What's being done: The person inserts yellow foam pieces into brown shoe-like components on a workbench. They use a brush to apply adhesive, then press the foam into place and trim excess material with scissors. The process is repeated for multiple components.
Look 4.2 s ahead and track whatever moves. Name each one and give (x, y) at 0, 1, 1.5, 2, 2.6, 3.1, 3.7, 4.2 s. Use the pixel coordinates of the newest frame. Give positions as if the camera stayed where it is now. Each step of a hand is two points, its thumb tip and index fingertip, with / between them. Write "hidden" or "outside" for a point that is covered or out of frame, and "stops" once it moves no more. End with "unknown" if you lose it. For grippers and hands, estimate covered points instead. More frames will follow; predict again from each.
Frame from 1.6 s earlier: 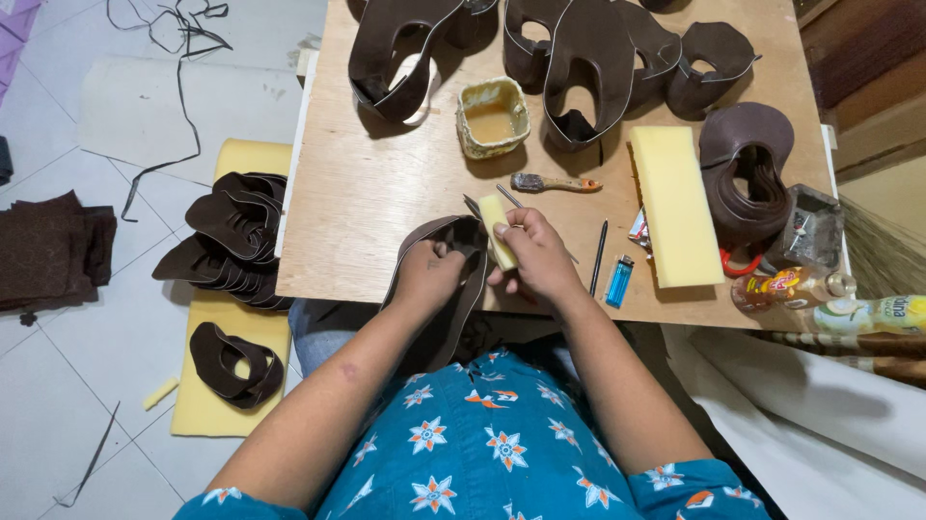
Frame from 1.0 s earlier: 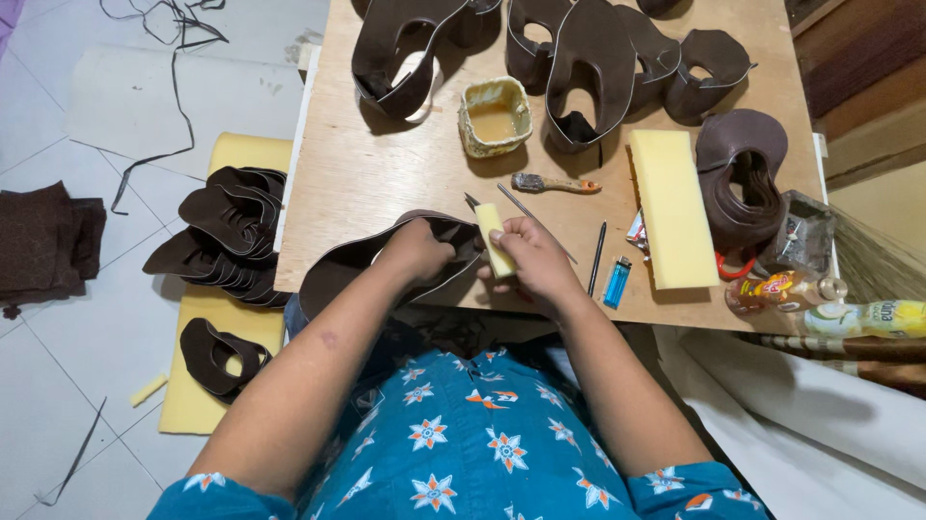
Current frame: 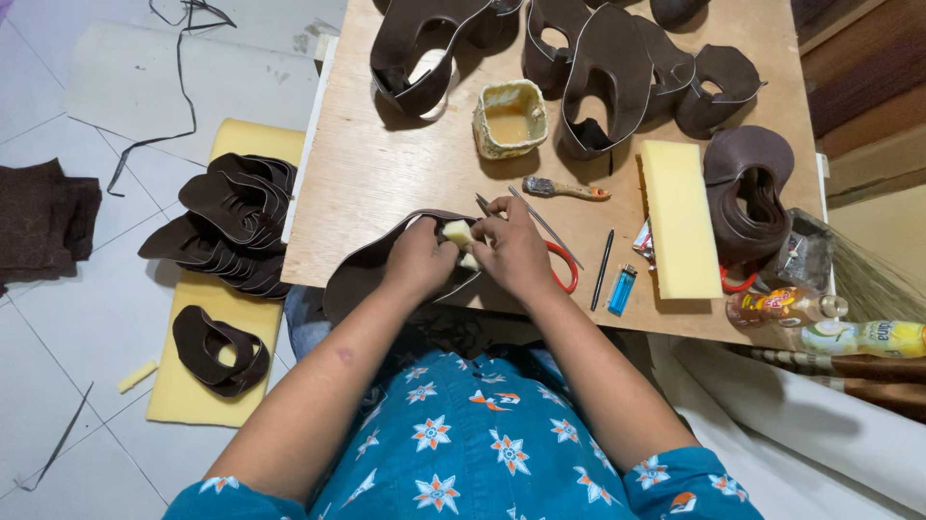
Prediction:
brown leather shoe upper: (382, 264) (383, 264) (393, 271) (389, 260) (401, 267) stops
left hand: (457, 238)/(442, 236) (450, 238)/(449, 234) (467, 249)/(464, 248) (458, 234)/(443, 219) (471, 247)/(463, 271) (460, 248)/(451, 273) (471, 262)/(461, 288) (469, 252)/(475, 252)
right hand: (464, 239)/(471, 225) (453, 232)/(457, 220) (458, 224)/(474, 223) (460, 228)/(477, 229) (460, 243)/(473, 238) (461, 243)/(468, 232) (477, 256)/(478, 206) (468, 251)/(471, 218)

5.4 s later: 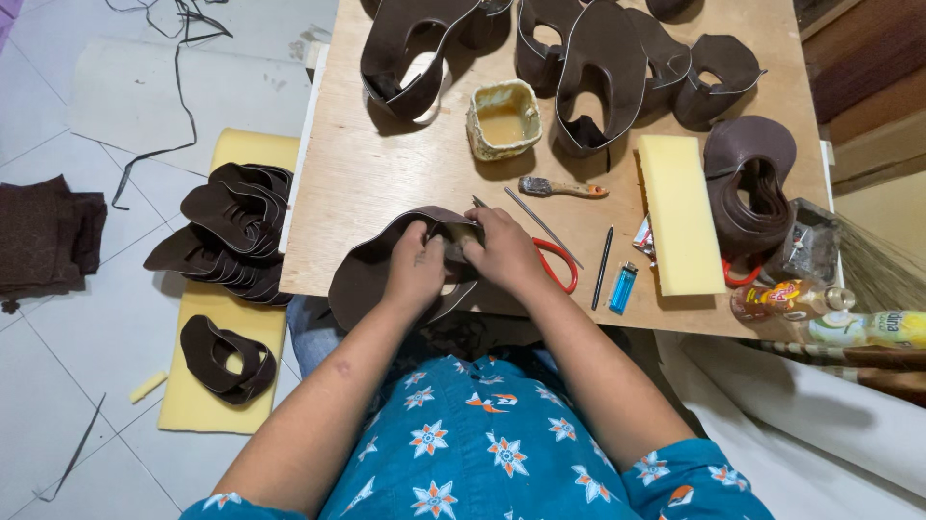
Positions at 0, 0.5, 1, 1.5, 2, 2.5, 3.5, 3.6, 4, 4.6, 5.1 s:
brown leather shoe upper: (383, 266) (386, 266) (385, 272) (384, 271) (385, 272) (384, 272) (457, 316) (444, 315) (431, 299) (434, 305) (434, 306)
left hand: (446, 229)/(446, 237) (461, 241)/(463, 234) (444, 240)/(459, 238) (452, 240)/(439, 241) (457, 243)/(445, 234) (461, 240)/(441, 239) (463, 248)/(469, 208) (449, 236)/(463, 196) (431, 232)/(450, 214) (456, 253)/(452, 227) (459, 251)/(450, 228)
right hand: (450, 230)/(457, 202) (446, 231)/(465, 211) (452, 232)/(474, 210) (458, 231)/(462, 214) (468, 220)/(467, 207) (466, 223)/(467, 209) (469, 239)/(469, 204) (465, 239)/(462, 204) (461, 235)/(457, 207) (464, 246)/(458, 230) (516, 206)/(519, 180)

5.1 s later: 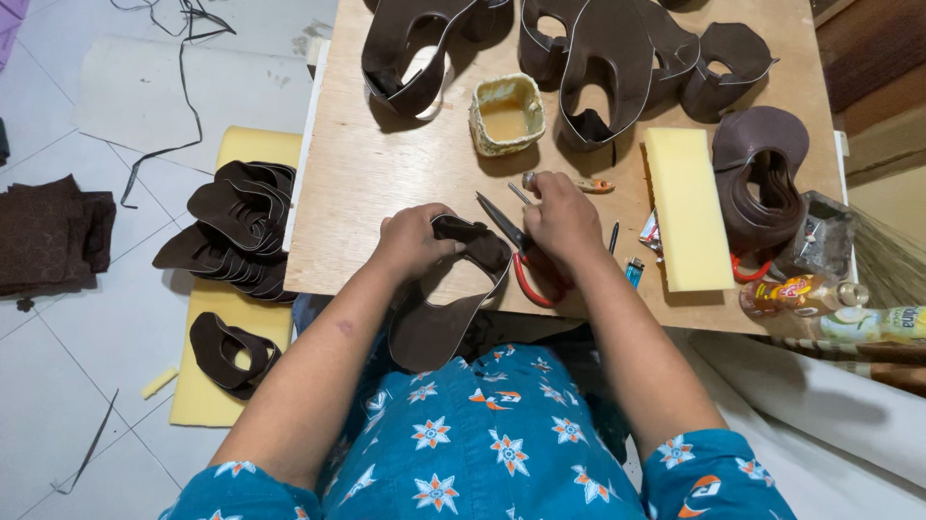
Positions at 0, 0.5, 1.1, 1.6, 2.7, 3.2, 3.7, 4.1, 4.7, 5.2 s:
thin metal rod: (522, 196) (525, 203) (521, 199) (495, 191) (483, 206) (485, 213) (499, 190) stops
right hand: (523, 204)/(527, 178) (537, 212)/(541, 199) (527, 206)/(529, 187) (485, 197)/(489, 182) (462, 238)/(480, 208) (466, 227)/(476, 214) (505, 177)/(497, 182) (493, 175)/(493, 183) (492, 170)/(484, 185) (492, 170)/(495, 171)

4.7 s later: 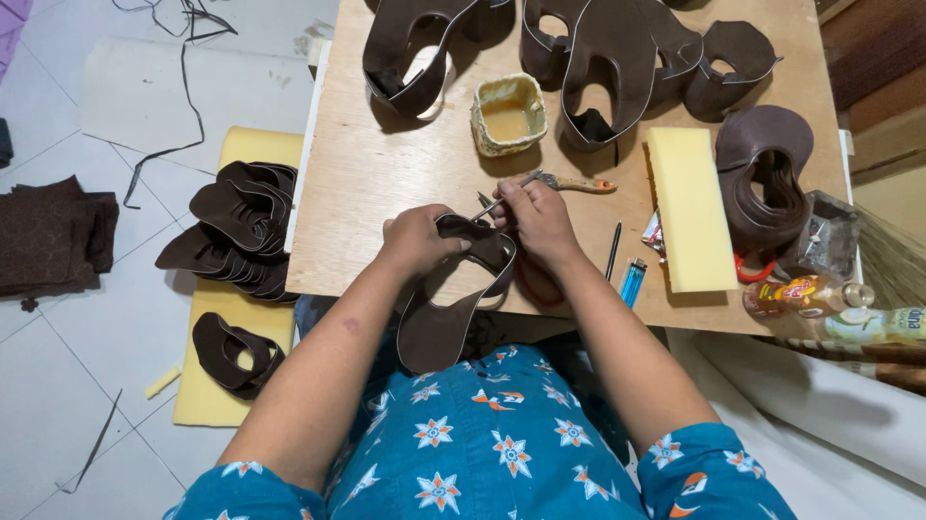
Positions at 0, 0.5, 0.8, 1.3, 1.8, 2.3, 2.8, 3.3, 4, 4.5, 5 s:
brown leather shoe upper: (443, 305) (442, 305) (444, 305) (443, 302) (446, 301) (466, 304) stops
thin metal rod: (505, 198) (510, 196) (528, 179) (511, 223) (473, 210) (496, 210) (481, 249) (512, 216) (506, 241) (506, 251) (511, 253)
left hand: (473, 246)/(461, 225) (473, 242)/(457, 228) (474, 243)/(459, 226) (458, 243)/(458, 224) (444, 226)/(454, 220) (446, 249)/(446, 221) (444, 249)/(448, 231) (452, 256)/(454, 230) (454, 257)/(453, 233) (450, 260)/(450, 236) (458, 264)/(455, 241)
right hand: (499, 171)/(491, 186) (499, 171)/(502, 172) (518, 136)/(499, 125) (458, 230)/(467, 222) (450, 220)/(460, 207) (487, 238)/(477, 222) (493, 262)/(474, 245) (509, 209)/(509, 214) (492, 240)/(498, 241) (499, 253)/(501, 254) (496, 254)/(502, 254)

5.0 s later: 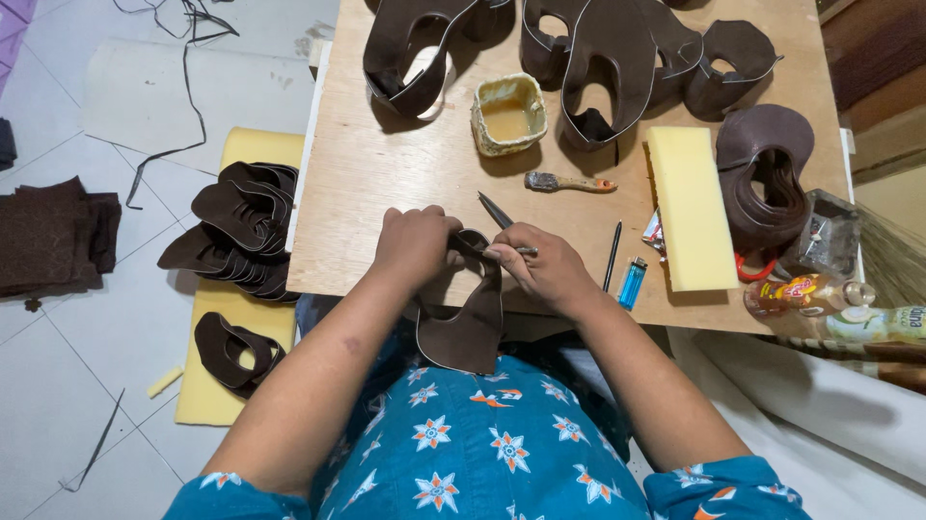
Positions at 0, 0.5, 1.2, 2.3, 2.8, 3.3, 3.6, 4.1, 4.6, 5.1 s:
brown leather shoe upper: (463, 308) (462, 306) (463, 306) (462, 307) (472, 302) (468, 302) (464, 302) (431, 262) (475, 140) (474, 165)
thin metal rod: (509, 250) (505, 230) (499, 218) hidden (484, 230) (479, 231) (466, 233) (490, 247) (515, 261) (504, 276)
left hand: (455, 261)/(452, 238) (448, 242)/(455, 236) (448, 240)/(459, 234) (458, 240)/(455, 238) (448, 240)/(457, 237) (448, 235)/(454, 235) (455, 235)/(460, 228) (445, 208)/(449, 200) (440, 219)/(450, 208) (460, 226)/(461, 209)
right hand: (493, 251)/(500, 251) (501, 223)/(505, 231) (478, 207)/(502, 216) (526, 180)/(519, 183) (482, 249)/(481, 232) (477, 237)/(473, 230) (467, 235)/(468, 230) (458, 227)/(467, 239) (496, 199)/(494, 193) (481, 212)/(492, 198)

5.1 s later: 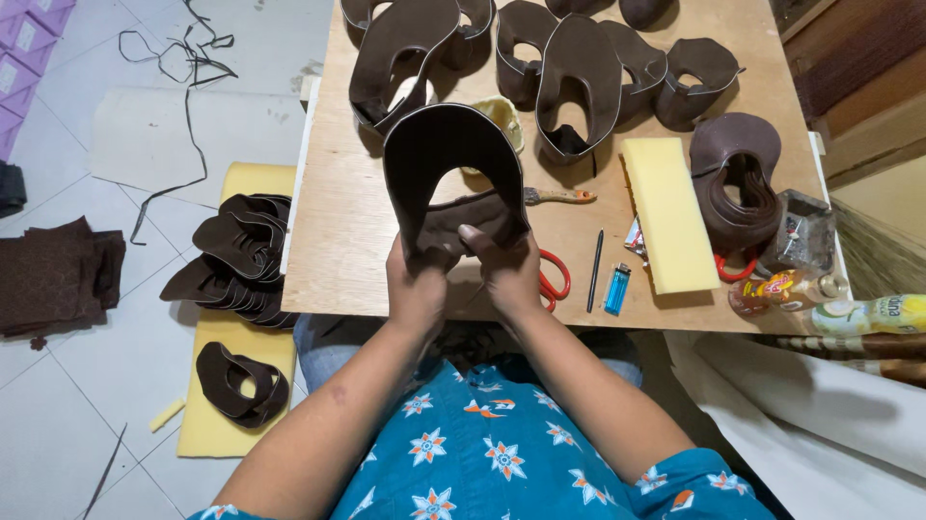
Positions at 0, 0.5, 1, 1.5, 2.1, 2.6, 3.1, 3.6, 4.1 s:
brown leather shoe upper: (456, 181) (476, 201) (452, 196) (453, 181) (499, 213) (492, 224) (419, 175) (437, 176) (435, 178)
thin metal rod: (493, 288) (482, 304) (489, 299) (487, 267) (485, 230) (474, 222) (462, 213) (470, 280) (474, 279)
left hand: (446, 240)/(447, 223) (439, 238)/(442, 231) (427, 225)/(443, 227) (416, 217)/(435, 234) (447, 253)/(440, 242) (409, 262)/(417, 229) (413, 203)/(419, 185) (446, 233)/(450, 207) (415, 192)/(434, 200)
right hand: (466, 225)/(476, 212) (470, 233)/(461, 224) (473, 221)/(475, 213) (441, 262)/(441, 243) (435, 250)/(446, 255) (427, 253)/(427, 240) (453, 212)/(463, 227) (448, 194)/(452, 188) (458, 194)/(464, 203)

